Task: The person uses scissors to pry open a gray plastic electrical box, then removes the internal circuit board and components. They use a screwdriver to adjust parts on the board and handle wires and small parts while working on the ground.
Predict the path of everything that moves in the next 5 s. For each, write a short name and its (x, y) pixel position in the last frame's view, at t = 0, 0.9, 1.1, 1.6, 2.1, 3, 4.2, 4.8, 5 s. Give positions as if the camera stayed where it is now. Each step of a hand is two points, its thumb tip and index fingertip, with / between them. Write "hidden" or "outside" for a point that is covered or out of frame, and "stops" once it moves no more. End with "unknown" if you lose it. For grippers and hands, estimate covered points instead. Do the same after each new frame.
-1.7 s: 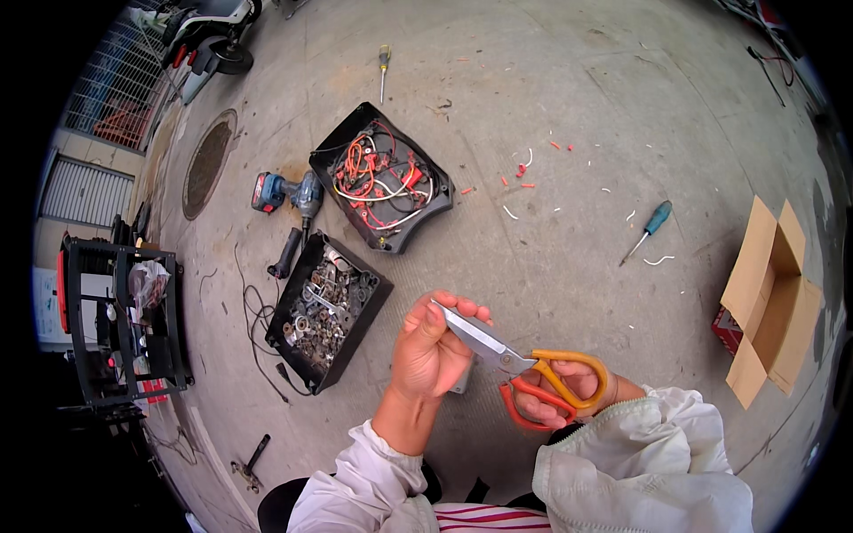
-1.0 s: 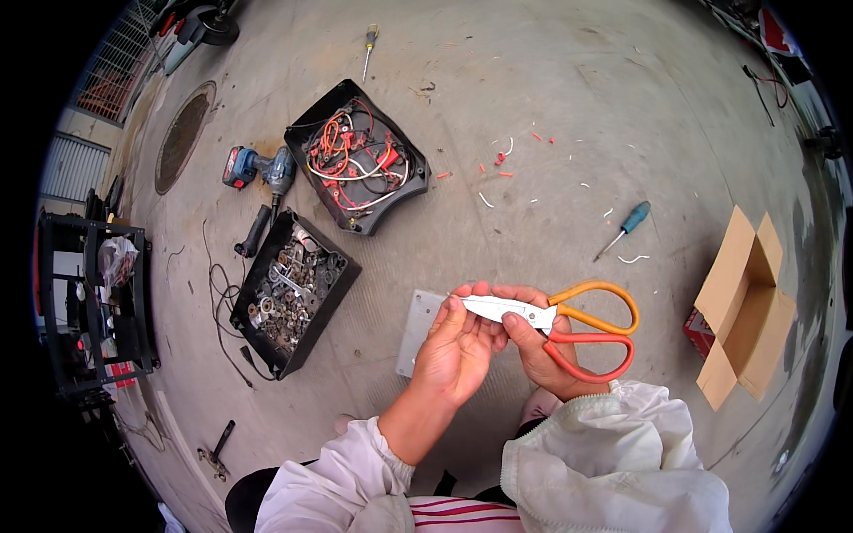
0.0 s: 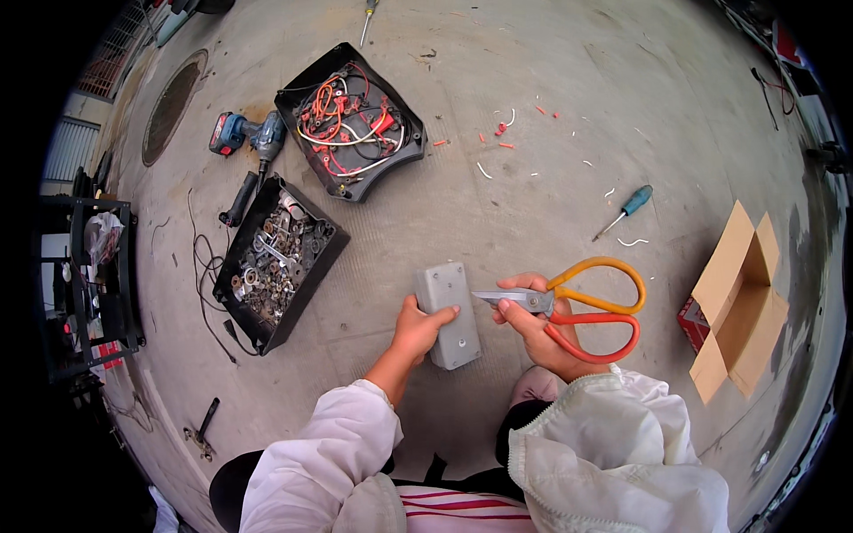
scissors with orange and red handles: (553, 305) (584, 315) (583, 316) (527, 395) (591, 274) (591, 275) (543, 378) (594, 280) (593, 280)
gray plastic electrical box: (449, 314) (474, 288) (469, 288) (425, 329) (441, 276) (453, 253) (408, 303) (414, 223) (414, 225)
left hand: (454, 307)/(428, 299) (489, 294)/(456, 262) (486, 296)/(450, 262) (444, 331)/(426, 291) (443, 280)/(429, 246) (482, 277)/(441, 236) (417, 285)/(416, 269) (418, 242)/(389, 206) (425, 245)/(389, 209)
right hand: (503, 302)/(501, 290) (527, 295)/(527, 274) (522, 298)/(522, 275) (502, 363)/(492, 351) (530, 273)/(525, 254) (530, 266)/(524, 242) (488, 331)/(476, 318) (532, 265)/(528, 247) (529, 265)/(526, 247)

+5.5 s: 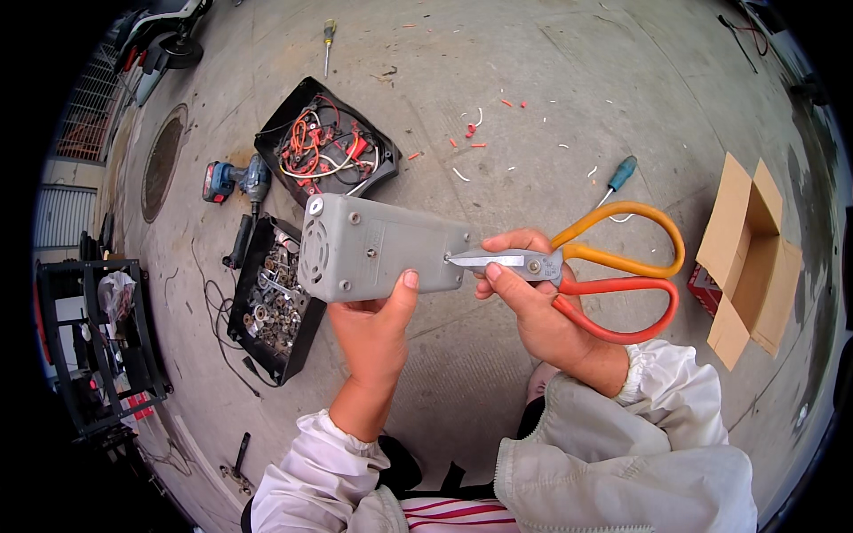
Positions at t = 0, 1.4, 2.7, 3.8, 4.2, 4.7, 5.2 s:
scissors with orange and red handles: (562, 269) (546, 265) (532, 302) (545, 290) (545, 287) (542, 286) (537, 289)
gray plastic electrical box: (381, 249) (381, 242) (417, 309) stops
left hand: (409, 272)/(364, 239) (382, 254)/(359, 231) (409, 308)/(398, 296) (437, 332)/(427, 333) (436, 335)/(430, 328) (433, 323)/(425, 332) (427, 337)/(418, 337)
right hand: (493, 270)/(486, 251) (484, 268)/(476, 250) (489, 319)/(484, 310) (500, 312)/(493, 302) (499, 311)/(492, 300) (498, 309)/(492, 299) (496, 311)/(491, 307)

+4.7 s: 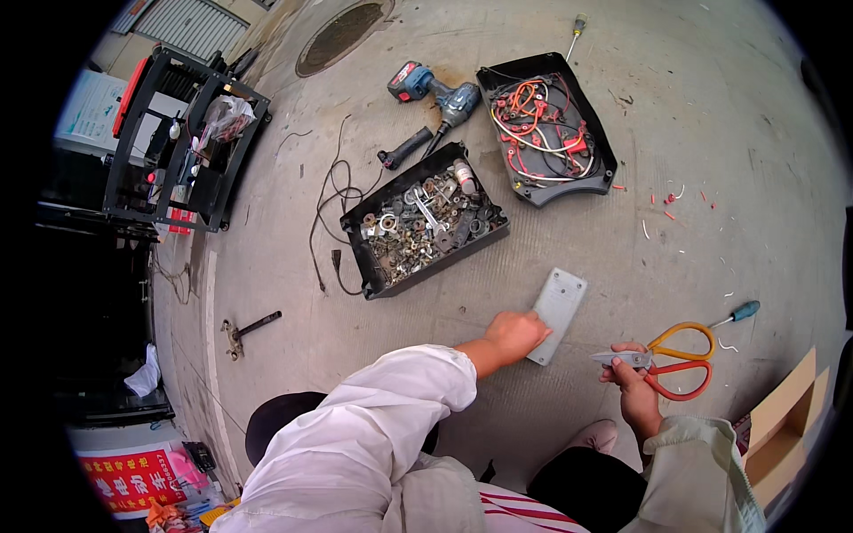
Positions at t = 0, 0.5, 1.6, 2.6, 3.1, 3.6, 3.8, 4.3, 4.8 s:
scissors with orange and red handles: (656, 361) (648, 360) (643, 342) stops
left hand: (548, 334)/(533, 336) (535, 342)/(527, 337) (552, 298)/(553, 288) (546, 297)/(541, 287) (546, 293)/(536, 287) (551, 292)/(543, 287) stops
right hand: (619, 358)/(617, 347) (612, 359)/(609, 352) (562, 358)/(546, 335) (548, 349)/(529, 328) stops

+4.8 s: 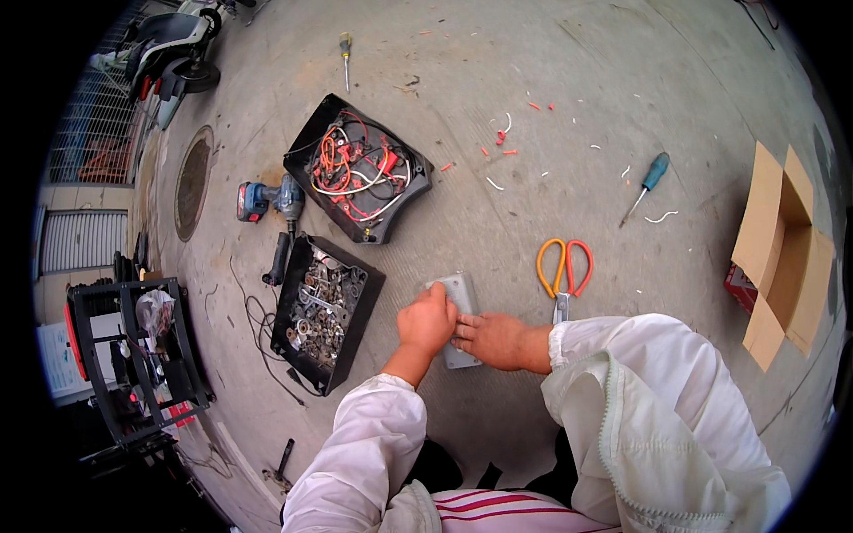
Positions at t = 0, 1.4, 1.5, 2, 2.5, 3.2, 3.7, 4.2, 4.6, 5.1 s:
gray plastic electrical box: (457, 314) (475, 316) (477, 316) (478, 308) (476, 327) (481, 308) (468, 289) (481, 306) (490, 305) (492, 303)
left hand: (450, 297)/(439, 301) (477, 318)/(466, 294) (477, 320)/(468, 293) (494, 328)/(460, 280) (422, 300)/(479, 288) (494, 316)/(476, 284) (476, 312)/(460, 282) (477, 306)/(480, 300) (475, 295)/(491, 313) (466, 306)/(508, 298)
right hand: (481, 351)/(457, 340) (479, 333)/(469, 309) (480, 337)/(469, 307) (491, 350)/(474, 300) (500, 340)/(470, 301) (493, 332)/(505, 273) (494, 315)/(504, 269) (496, 311)/(510, 289) (497, 297)/(515, 303) (489, 335)/(513, 302)

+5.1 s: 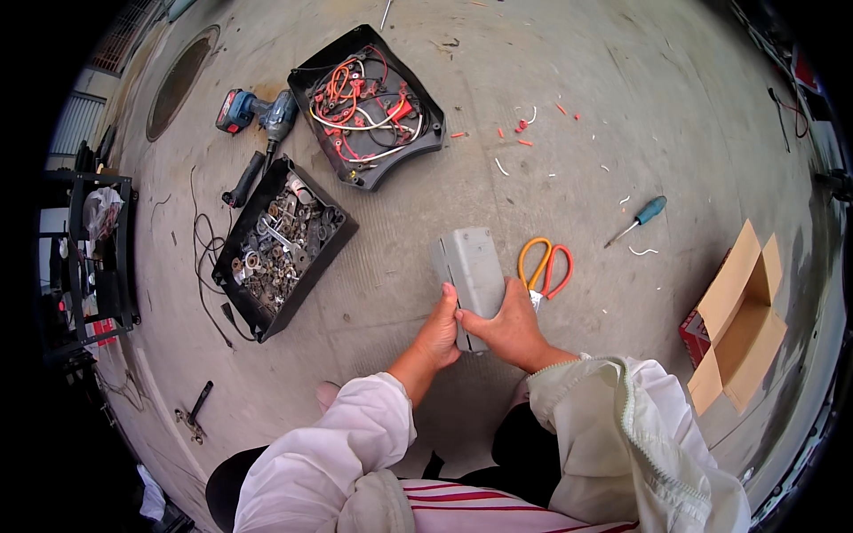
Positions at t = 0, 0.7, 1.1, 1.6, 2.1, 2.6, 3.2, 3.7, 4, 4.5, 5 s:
gray plastic electrical box: (477, 282) (495, 273) (516, 263) (527, 262) (535, 269) (508, 286) (502, 291) (507, 303) (501, 307) (492, 313) (499, 303)
gray plastic box cover: (448, 276) (446, 282) (454, 271) (468, 268) (438, 269) (428, 280) stops
circuit board with components: hidden (471, 266) (502, 260) (522, 258) (532, 263) (503, 285) (505, 299) (510, 309) (500, 305) stops
left hand: (443, 279)/(482, 283) (426, 264)/(480, 262) (459, 256)/(471, 250) (453, 248)/(490, 254) (413, 259)/(443, 262) (466, 255)/(493, 252) (480, 273)/(491, 259) (476, 270)/(499, 262) (477, 266)/(497, 267) (477, 261)/(500, 270) (502, 284)/(495, 257)
right hand: (463, 315)/(491, 287) (490, 292)/(497, 270) (540, 267)/(504, 265) (563, 265)/(508, 259) (574, 262)/(516, 260) (531, 287)/(493, 295) (501, 263)/(516, 251) (509, 264)/(527, 266) (519, 264)/(528, 263) (537, 270)/(520, 258) (533, 264)/(534, 251)

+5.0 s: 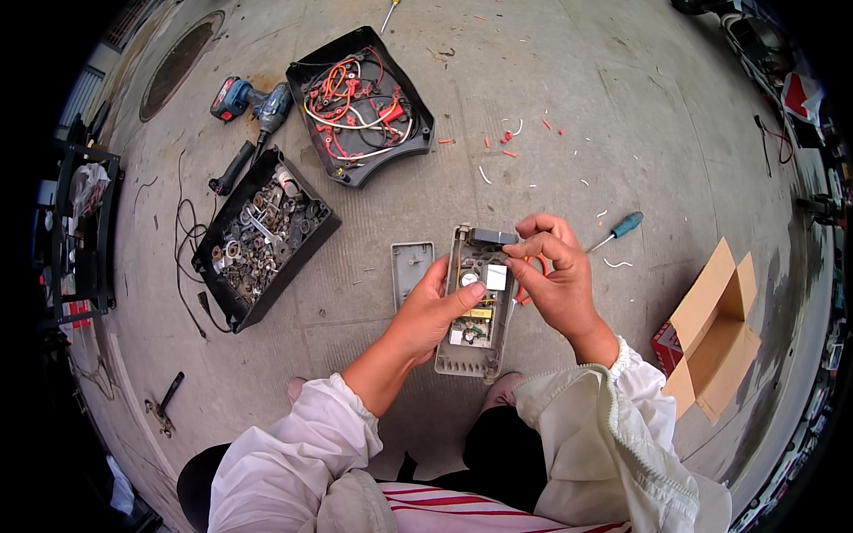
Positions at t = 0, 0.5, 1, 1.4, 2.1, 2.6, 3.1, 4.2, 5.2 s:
gray plastic electrical box: (476, 302) (476, 299) (471, 308) (465, 315) (466, 301) (464, 297) (461, 292) (465, 299) (460, 294)
circuit board with components: (477, 305) (478, 302) (472, 307) (467, 308) (467, 297) (466, 296) (461, 287) (467, 289) (482, 311)
left hand: (481, 282)/(474, 259) (483, 296)/(464, 252) (454, 271)/(476, 262) (452, 275)/(475, 275) (450, 261)/(469, 254) (438, 259)/(474, 252) (417, 250)/(481, 258) (432, 252)/(484, 262) (415, 263)/(460, 259)
right hand: (511, 265)/(513, 252) (509, 266)/(515, 257) (502, 261)/(516, 251) (510, 271)/(483, 258) (511, 265)/(483, 241) (522, 270)/(495, 241) (484, 311)/(483, 277) (486, 301)/(493, 283) (487, 314)/(494, 298)

